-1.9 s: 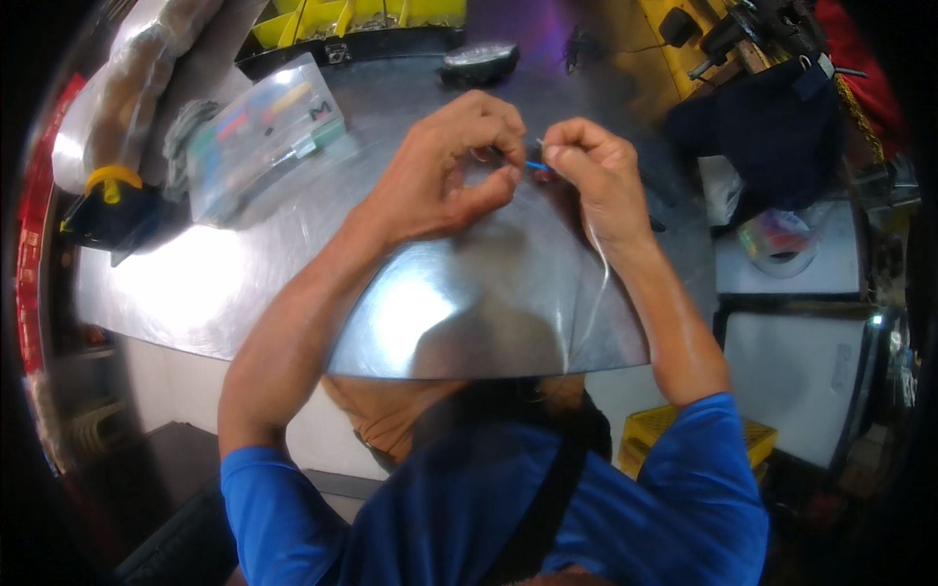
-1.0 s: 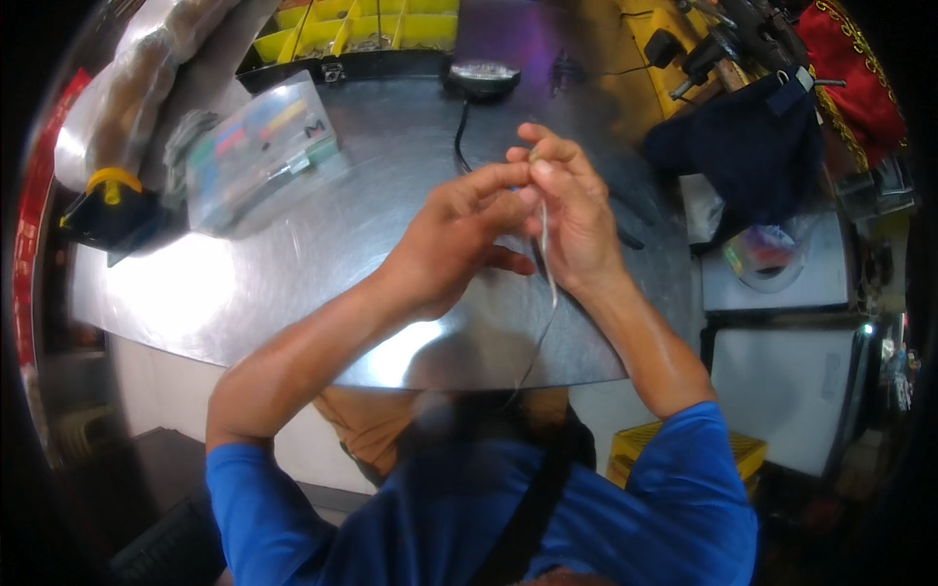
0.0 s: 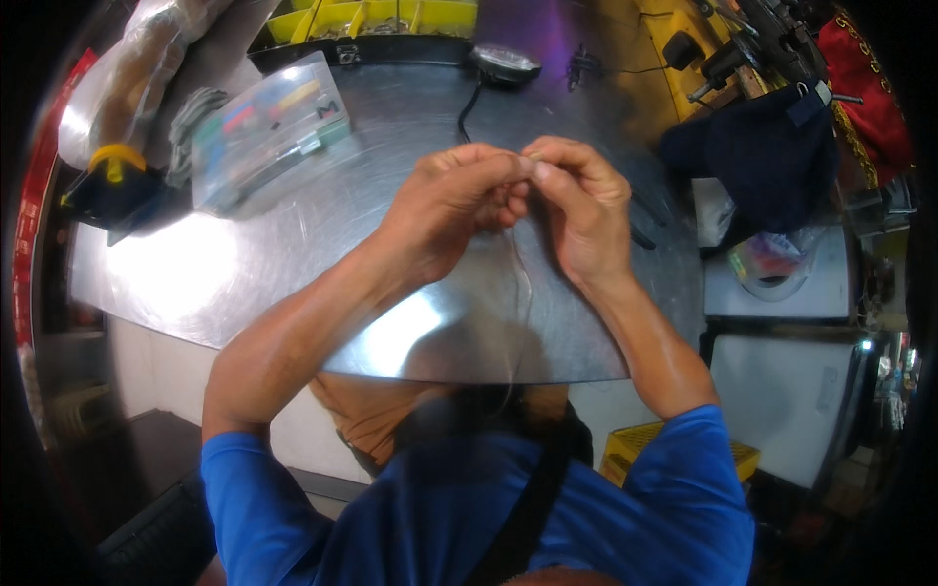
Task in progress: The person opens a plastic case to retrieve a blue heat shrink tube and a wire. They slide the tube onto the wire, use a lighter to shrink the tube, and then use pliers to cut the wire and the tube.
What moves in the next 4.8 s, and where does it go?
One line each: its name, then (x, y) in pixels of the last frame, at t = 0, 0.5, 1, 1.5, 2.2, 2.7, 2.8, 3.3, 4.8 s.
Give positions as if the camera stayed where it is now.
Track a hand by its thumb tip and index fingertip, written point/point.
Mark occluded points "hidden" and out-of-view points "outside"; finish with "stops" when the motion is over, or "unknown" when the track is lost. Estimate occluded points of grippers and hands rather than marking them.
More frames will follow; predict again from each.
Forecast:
thin silvery-white wire: (523, 272) (514, 249) (500, 241) (499, 238) (503, 241) (507, 228) (495, 230) (509, 219) (499, 222)
black and yellow pliers: (639, 220) (601, 184) (538, 167) (525, 150) (533, 150) (533, 143) (527, 138) (525, 139) (536, 131)
blue heat shrink tube: hidden hidden (426, 93) (423, 88) (431, 91) (433, 122) (442, 127) hidden hidden
left hand: (519, 159)/(519, 170) (490, 132)/(492, 136) (481, 114)/(487, 120) (483, 108)/(487, 114) (490, 115)/(492, 124) (471, 123)/(447, 70) (491, 122)/(467, 77) (478, 111)/(472, 102) (474, 112)/(475, 110)
right hand: (537, 168)/(533, 153) (606, 206)/(627, 199) (540, 186)/(548, 193) (526, 174)/(553, 180) (532, 173)/(556, 175) (525, 163)/(554, 169) (522, 161)/(549, 167) (515, 167)/(537, 164) (520, 168)/(543, 150)

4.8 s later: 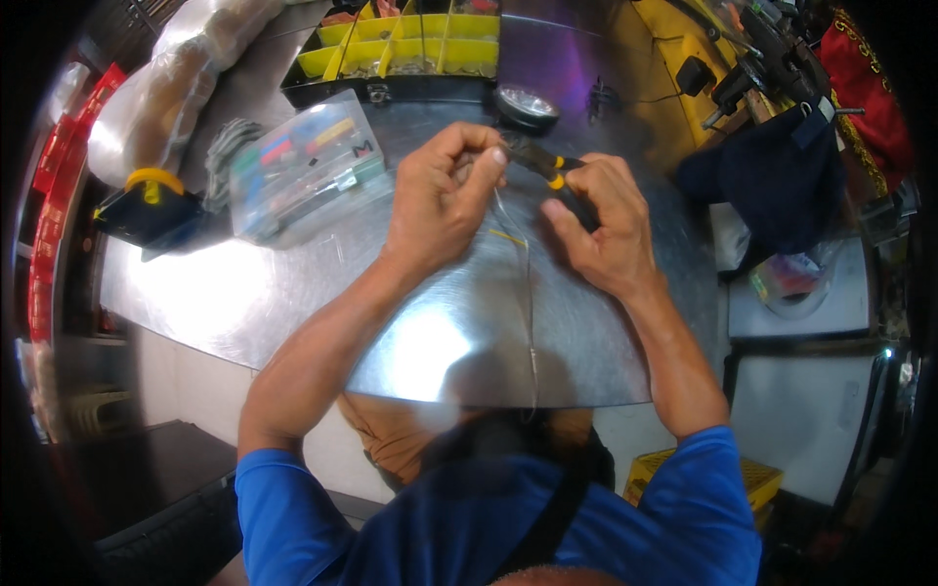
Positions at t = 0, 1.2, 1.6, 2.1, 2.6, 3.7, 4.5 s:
thin silvery-white wire: (526, 256) (529, 260) (530, 262) (529, 261) (528, 261) (474, 253) (496, 194)
left hand: (501, 154)/(502, 151) (505, 155)/(508, 159) (506, 154)/(512, 161) (503, 151)/(511, 153) (504, 149)/(510, 155) (518, 161)/(479, 178) (546, 255)/(564, 230)
right hand: (545, 205)/(566, 187) (547, 208)/(569, 190) (549, 206)/(569, 190) (543, 208)/(565, 190) (548, 202)/(566, 189) (544, 196)/(552, 202) (560, 172)/(567, 185)

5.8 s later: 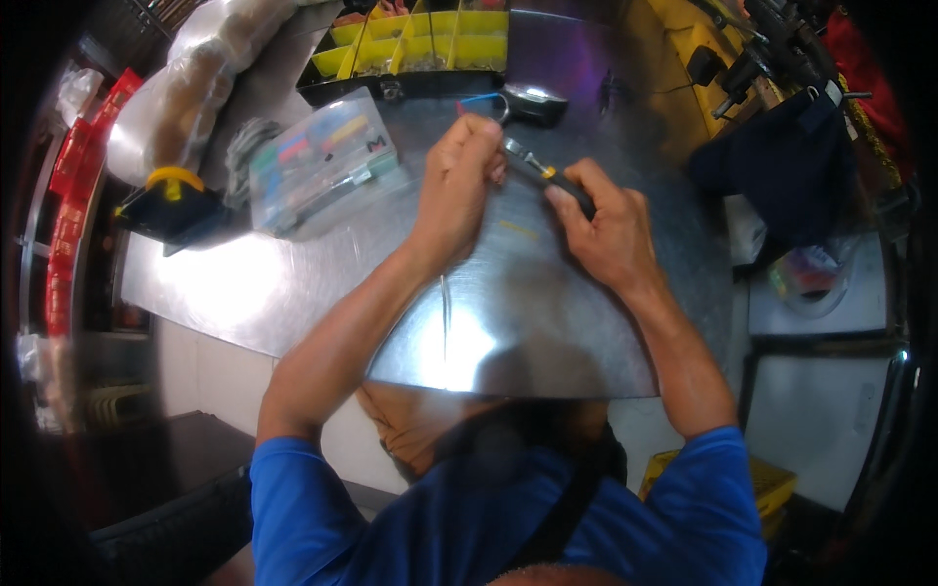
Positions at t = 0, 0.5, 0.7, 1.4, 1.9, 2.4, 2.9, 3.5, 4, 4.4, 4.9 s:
thin silvery-white wire: (444, 286) (443, 299) (448, 305) (459, 328) (506, 263) (500, 248) (510, 246) (526, 244) (507, 257) (457, 247) (427, 257)
black and yellow pliers: (550, 173) (550, 166) (560, 155) (617, 97) (592, 136) (585, 176) hidden hidden (573, 175) stops
round black lamp with cable: (535, 105) (533, 108) (528, 110) (543, 99) (597, 77) stops
blue heat shrink tube: (478, 100) (485, 99) (503, 106) (563, 108) (607, 112) (607, 112) (607, 112) (605, 126) (591, 137) (577, 144) (563, 151)
left hand: (492, 124)/(496, 147) (498, 120)/(502, 141) (507, 117)/(513, 139) (539, 134)/(533, 159) (479, 116)/(494, 137) (475, 117)/(491, 134) (507, 141)/(529, 133) (515, 144)/(533, 165) (542, 201)/(553, 200) (510, 193)/(516, 187) (480, 153)/(486, 160)
right hand: (555, 189)/(568, 191) (553, 177)/(572, 186) (562, 169)/(584, 183) (611, 113)/(610, 142) (590, 150)/(609, 176) (594, 200)/(616, 204) (555, 162)/(544, 149) (567, 164)/(553, 160) (607, 139)/(598, 133) (573, 148)/(565, 133) (586, 149)/(576, 129)

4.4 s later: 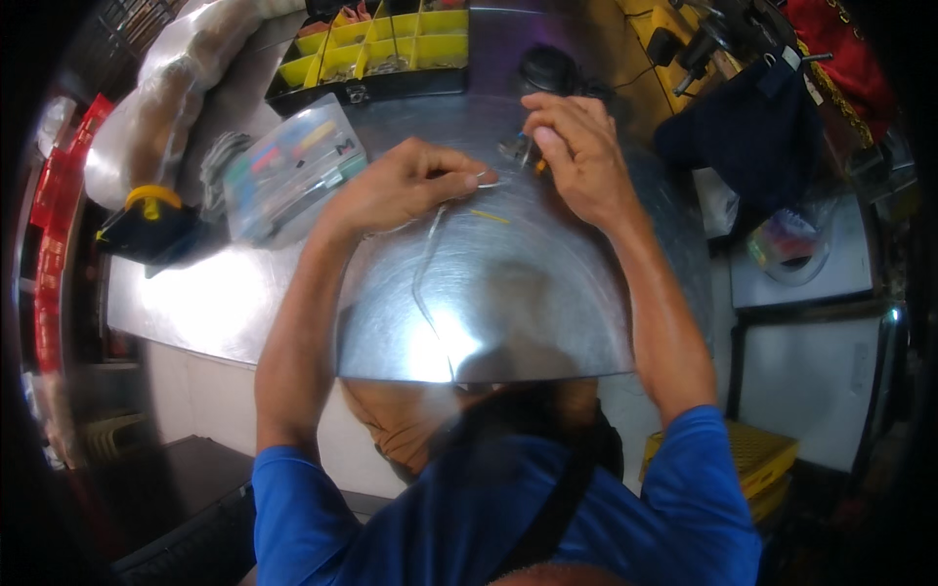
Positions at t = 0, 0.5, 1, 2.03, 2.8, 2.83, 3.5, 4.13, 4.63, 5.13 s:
thin silvery-white wire: (431, 242) (403, 254) (416, 246) (434, 243) (418, 257) (419, 258) (412, 266) (415, 264) (407, 278) (394, 276)
blue heat shrink tube: (541, 131) (528, 140) (522, 142) (508, 146) (496, 171) (495, 172) (497, 181) (509, 184) (509, 179) (513, 172)
left hand: (478, 184)/(484, 178) (446, 148)/(453, 154) (471, 160)/(467, 155) (482, 153)/(476, 152) (471, 176)/(474, 164) (471, 177)/(474, 165) (473, 187)/(475, 174) (482, 187)/(481, 176) (482, 187)/(493, 158) (490, 182)/(490, 166)
right hand: (537, 135)/(528, 122) (551, 135)/(539, 117) (516, 166)/(512, 150) (541, 152)/(534, 137) (519, 172)/(516, 166) (519, 173)/(517, 167) (522, 183)/(521, 180) (531, 186)/(530, 181) (533, 179)/(533, 175) (533, 174)/(533, 172)

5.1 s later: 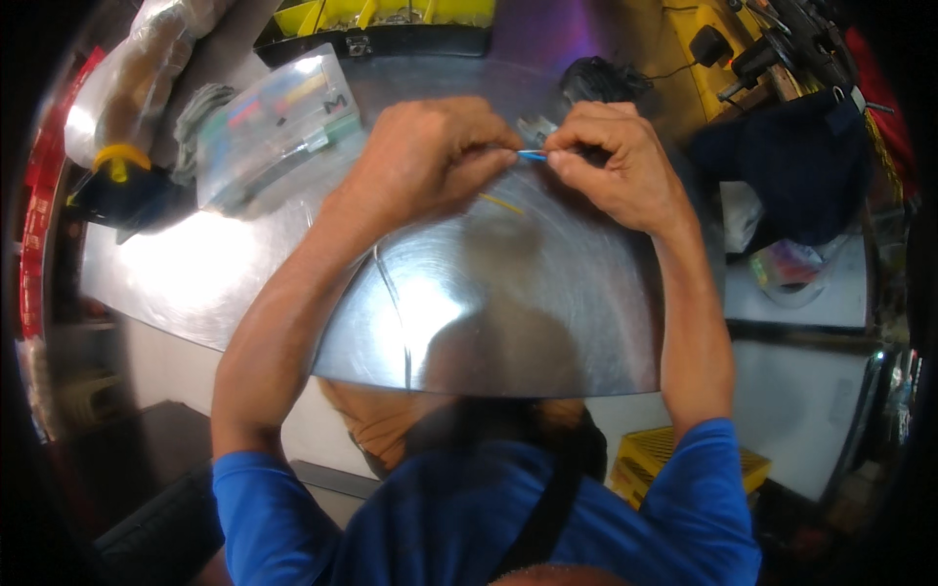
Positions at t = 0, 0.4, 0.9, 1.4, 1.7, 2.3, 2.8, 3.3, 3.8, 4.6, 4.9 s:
thin silvery-white wire: (380, 261) (389, 241) (368, 249) (372, 253) (371, 257) (372, 270) (376, 252) (378, 248) (391, 262) (402, 223) (405, 213)
blue heat shrink tube: (532, 154) (547, 154) (550, 157) (547, 169) (538, 171) (528, 182) (540, 148) (553, 148) (539, 154) (529, 174) (533, 162)
left hand: (503, 162)/(506, 143) (477, 159)/(479, 133) (494, 149)/(497, 137) (489, 159)/(494, 151) (484, 162)/(490, 152) (481, 168)/(482, 161) (501, 144)/(495, 138) (507, 151)/(504, 134) (490, 146)/(494, 133) (459, 162)/(463, 158) (473, 143)/(470, 141)
right hand: (556, 160)/(555, 157) (565, 156)/(563, 154) (558, 159)/(555, 155) (546, 168)/(541, 158) (541, 175)/(532, 161) (537, 182)/(530, 173) (544, 152)/(537, 145) (550, 149)/(543, 142) (547, 155)/(545, 153) (561, 148)/(566, 150) (562, 142)/(566, 144)

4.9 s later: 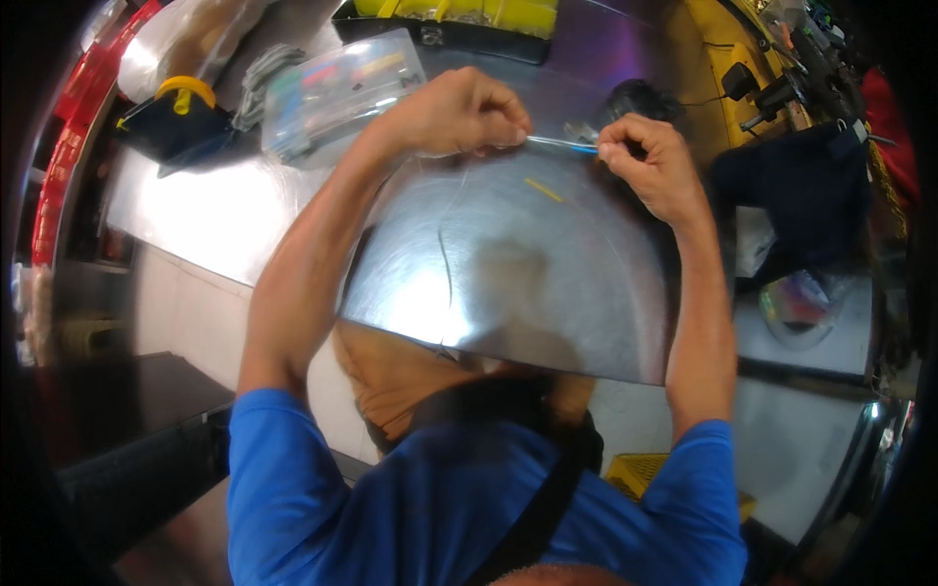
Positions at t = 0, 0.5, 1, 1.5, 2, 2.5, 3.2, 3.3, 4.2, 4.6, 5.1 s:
thin silvery-white wire: (454, 190) (433, 234) (435, 256) (435, 260) (434, 260) (434, 260) (444, 230) (444, 230) (468, 225) (467, 236) (464, 241)
black and yellow pliers: (585, 135) (585, 135) (585, 135) (585, 135) (585, 135) (585, 135) (585, 135) (608, 150) (641, 196) (632, 129) (621, 135)
left hand: (525, 137)/(521, 136) (535, 138)/(538, 118) (558, 149)/(559, 136) (560, 149)/(557, 140) (561, 149)/(560, 140) (560, 151)/(559, 142) (547, 101)/(547, 106) (543, 90)/(548, 96) (542, 75)/(548, 82) (559, 93)/(564, 98) (567, 105)/(562, 114)
right hand: (602, 148)/(605, 151) (591, 150)/(590, 146) (584, 153)/(583, 150) (582, 155)/(580, 153) (581, 154)/(579, 152) (580, 154)/(579, 151) (610, 123)/(627, 116) (629, 166)/(655, 160) (649, 229)/(667, 242) (612, 169)/(656, 187) (603, 175)/(630, 173)

